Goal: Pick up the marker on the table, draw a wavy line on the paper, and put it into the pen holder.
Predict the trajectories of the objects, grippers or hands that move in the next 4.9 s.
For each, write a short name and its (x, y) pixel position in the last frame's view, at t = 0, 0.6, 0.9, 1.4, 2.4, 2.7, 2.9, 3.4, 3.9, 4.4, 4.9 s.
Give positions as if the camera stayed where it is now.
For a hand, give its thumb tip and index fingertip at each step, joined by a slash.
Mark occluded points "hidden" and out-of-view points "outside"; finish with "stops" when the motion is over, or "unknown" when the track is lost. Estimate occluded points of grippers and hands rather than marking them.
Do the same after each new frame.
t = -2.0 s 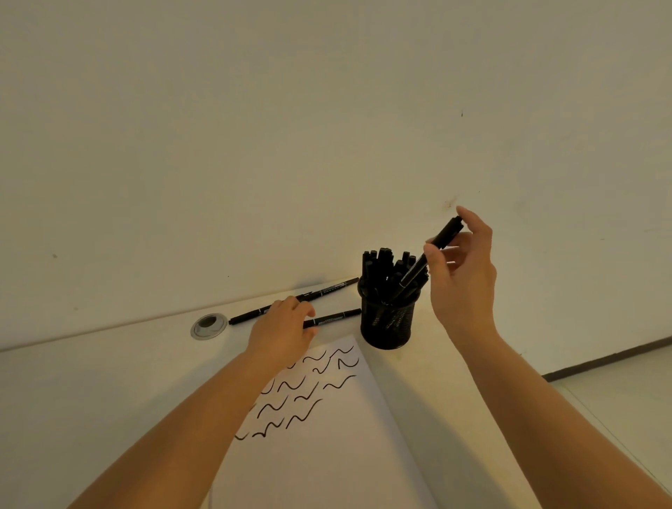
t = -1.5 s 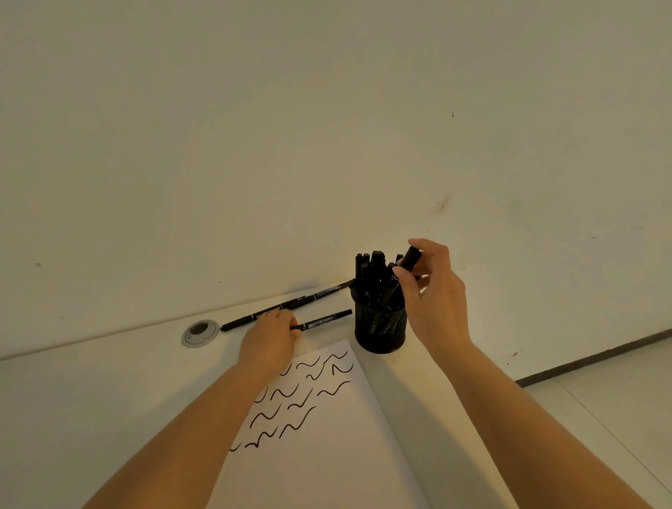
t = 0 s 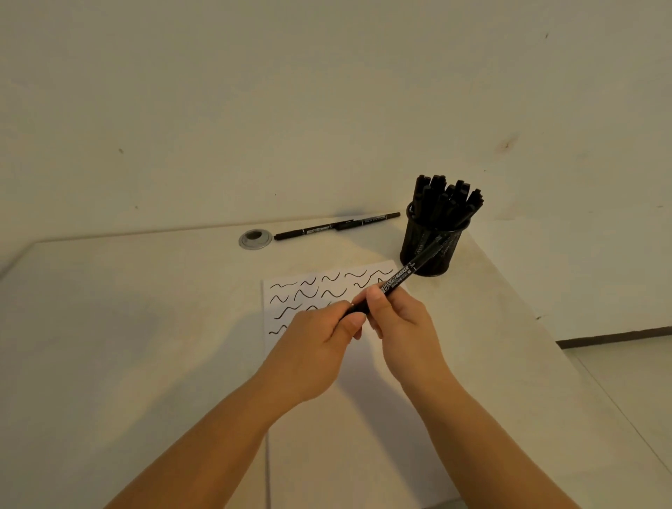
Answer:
black marker: (391, 284) (417, 292) (418, 300) (449, 292) (390, 302) (376, 308) (362, 313) (361, 317) (346, 305) (364, 281) (469, 173)
left hand: (360, 310)/(359, 339) (352, 326)/(342, 324) (344, 329)/(339, 325) (341, 328)/(338, 326) (339, 326)/(339, 325) (340, 324)/(340, 321) (334, 321)/(333, 325) (332, 322)/(327, 338) (316, 310)/(315, 319) (359, 262)/(356, 254) (347, 223)/(344, 219)
right hand: (367, 287)/(351, 306) (392, 289)/(385, 291) (393, 303)/(394, 302) (426, 287)/(427, 289) (388, 296)/(387, 302) (367, 304)/(368, 311) (351, 317)/(351, 314) (351, 324)/(351, 322) (373, 301)/(372, 305) (343, 283)/(341, 269) (458, 169)/(482, 132)

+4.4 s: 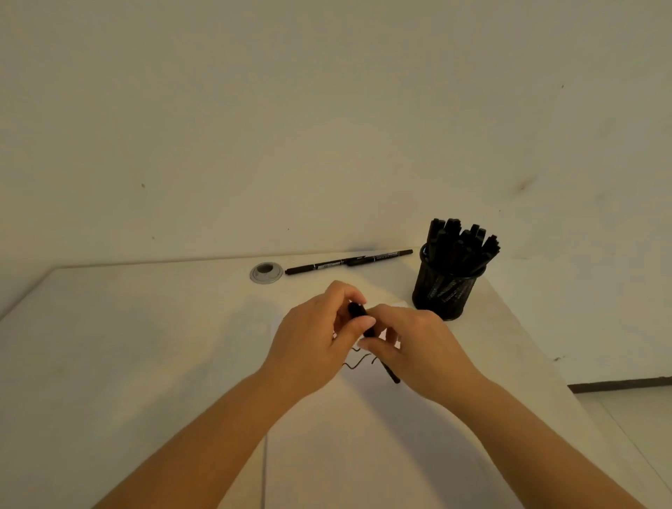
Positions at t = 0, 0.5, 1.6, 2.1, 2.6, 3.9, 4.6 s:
black marker: (375, 341) (478, 235) (461, 252) hidden hidden hidden hidden
black marker: (380, 257) (379, 255) (376, 251) (362, 245) (367, 328) (341, 362) (350, 373)
left hand: (370, 315)/(367, 306) (358, 262)/(355, 257) (367, 251)/(358, 250) (344, 248)/(339, 247) (336, 349)/(341, 361) (262, 417)/(271, 412) (256, 412)/(267, 413)
right hand: (353, 335)/(351, 319) (474, 220)/(498, 185) (448, 252)/(461, 223) (442, 263)/(451, 243) (355, 320)/(336, 331) (319, 359)/(311, 369) (323, 375)/(323, 382)

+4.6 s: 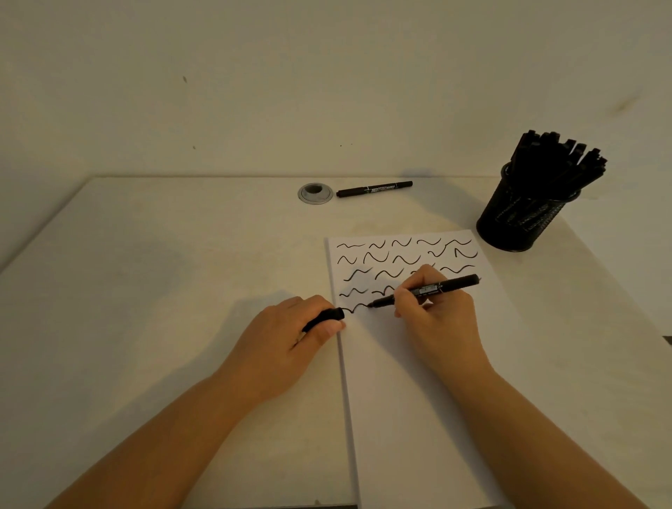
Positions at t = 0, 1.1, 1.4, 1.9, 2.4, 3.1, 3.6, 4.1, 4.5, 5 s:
black marker: (424, 292) (395, 298) (383, 303) (379, 320) (369, 294) (479, 204) (598, 132) (551, 162) hidden hidden
black marker: (374, 189) (374, 189) (374, 189) (374, 189) (374, 189) (374, 189) (376, 190) (381, 189) (402, 193) (414, 205)
left hand: (336, 319)/(340, 324) (340, 319)/(336, 337) (338, 315)/(340, 331) (331, 320)/(333, 350) (331, 302)/(325, 318) (434, 177)/(426, 176) (370, 192)/(364, 183) (370, 188)/(365, 188) (386, 195)/(381, 194) (392, 216)/(395, 218)
right hand: (397, 291)/(399, 297) (388, 291)/(387, 296) (370, 306)/(379, 303) (358, 330)/(368, 327) (383, 292)/(389, 290) (464, 212)/(470, 188) (597, 117)/(658, 70) (546, 156)/(565, 113) (532, 165)/(535, 160) (515, 177)/(504, 183)

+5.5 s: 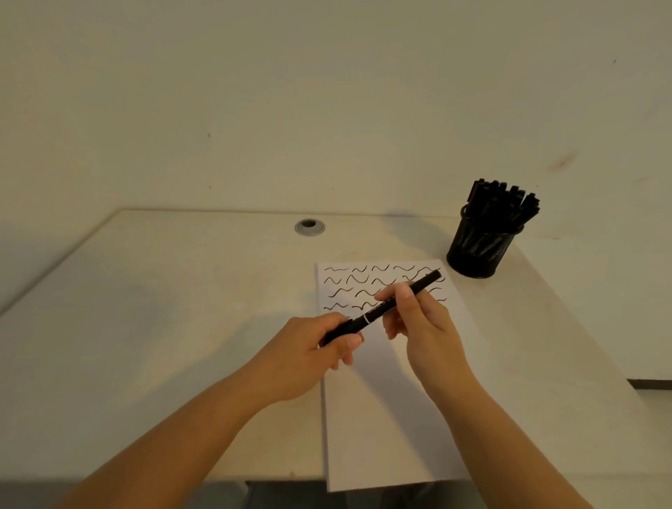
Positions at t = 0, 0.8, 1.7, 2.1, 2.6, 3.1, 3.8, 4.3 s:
black marker: (380, 309) (486, 294) (404, 304) (433, 297) (423, 288) (407, 295) (385, 303) (388, 294)
left hand: (355, 334)/(364, 341) (330, 329)/(322, 336) (331, 293)/(327, 299) (331, 293)/(330, 300) (341, 302)/(344, 301) (347, 306)/(351, 304) (353, 308)/(349, 322) (349, 299)/(353, 310)
right hand: (398, 283)/(374, 299) (471, 278)/(457, 291) (385, 304)/(384, 307) (411, 293)/(412, 296) (425, 276)/(413, 283) (416, 284)/(416, 290) (385, 300)/(385, 299) (393, 291)/(393, 288)

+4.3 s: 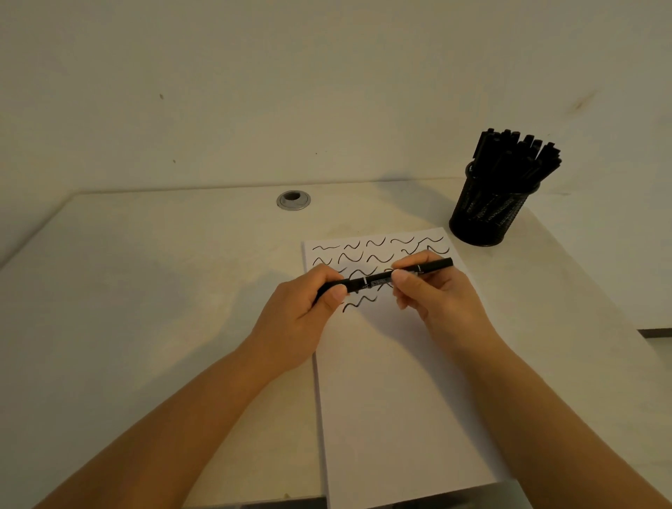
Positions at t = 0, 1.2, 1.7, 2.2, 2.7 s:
black marker: (385, 277) (631, 142) (574, 154) (536, 166) hidden
left hand: (341, 287)/(346, 298) (518, 217)/(469, 153) (526, 207)/(478, 157) (529, 206)/(482, 155) (479, 224)/(453, 174)
right hand: (392, 273)/(392, 269) (630, 131)/outside (577, 147)/(610, 113) (542, 172)/(535, 157) (569, 181)/(568, 151)

